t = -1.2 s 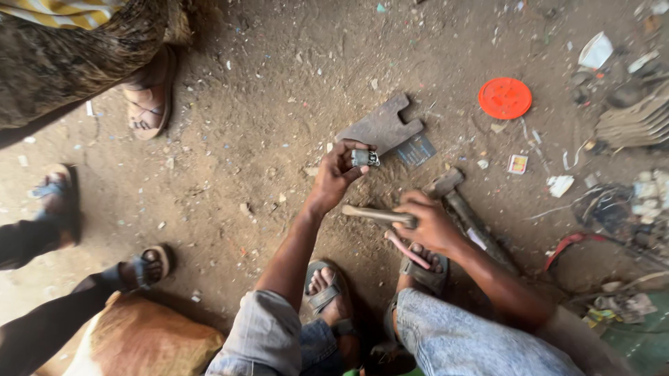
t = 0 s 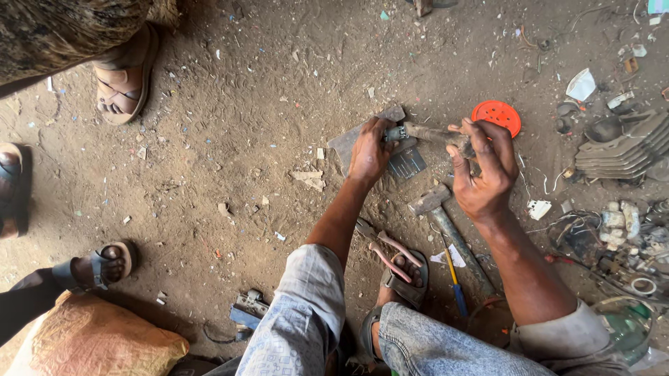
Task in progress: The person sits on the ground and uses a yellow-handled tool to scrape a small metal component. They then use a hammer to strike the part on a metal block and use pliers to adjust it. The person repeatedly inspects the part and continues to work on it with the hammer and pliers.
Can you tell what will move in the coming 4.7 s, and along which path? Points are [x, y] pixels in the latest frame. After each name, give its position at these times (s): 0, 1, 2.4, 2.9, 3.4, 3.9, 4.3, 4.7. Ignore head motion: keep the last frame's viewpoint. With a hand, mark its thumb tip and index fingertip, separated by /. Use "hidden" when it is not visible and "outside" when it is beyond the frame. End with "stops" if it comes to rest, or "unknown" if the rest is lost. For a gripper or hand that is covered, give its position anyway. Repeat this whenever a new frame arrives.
small cylindrical metal component: [394, 134] [390, 130] hidden hidden hidden hidden hidden [583, 107]
steel chisel: [437, 136] [413, 117] [392, 108] [387, 109] [380, 128] [371, 145] [367, 159] [343, 145]
hammer: [452, 232] [452, 232] [449, 227] [472, 194] [438, 161] [471, 202] [475, 239] [475, 239]
left hand: [392, 144]/[393, 127] [394, 143]/[390, 122] [389, 115]/[387, 98] [387, 121]/[384, 102] [373, 139]/[374, 136] [369, 160]/[369, 141] [376, 164]/[373, 154] [365, 150]/[355, 144]
right hand: [450, 145]/[465, 121] [425, 130]/[409, 92] [439, 220]/[455, 198] [469, 211]/[476, 185] [432, 174]/[427, 129] [471, 217]/[479, 204] [565, 109]/[568, 99] [572, 113]/[575, 102]

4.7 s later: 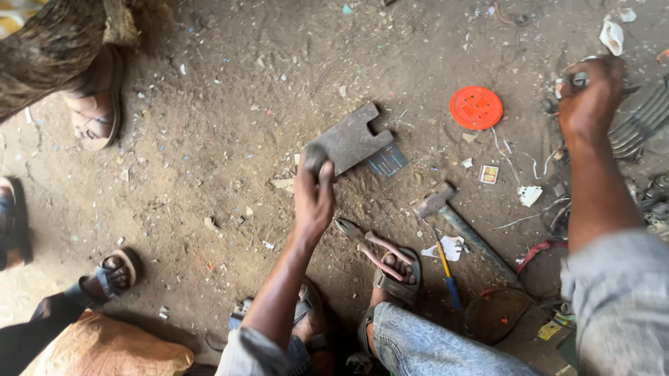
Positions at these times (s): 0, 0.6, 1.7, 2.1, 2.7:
small cylindrical metal component: [572, 81] [431, 178] [391, 185] [385, 186] [383, 179]
steel chisel: [315, 160] [346, 136] [335, 181] [328, 172] [329, 175]
notched metal plate: [349, 140] [348, 136] [361, 193] stops
left hand: [337, 163]/[328, 156] [349, 170]/[336, 130] [331, 192]/[324, 172] [335, 183]/[318, 172] [343, 183]/[321, 172]
right hand: [560, 89]/[563, 77] [415, 186]/[432, 157] [380, 199]/[392, 169] [370, 198]/[389, 172] [365, 198]/[388, 168]

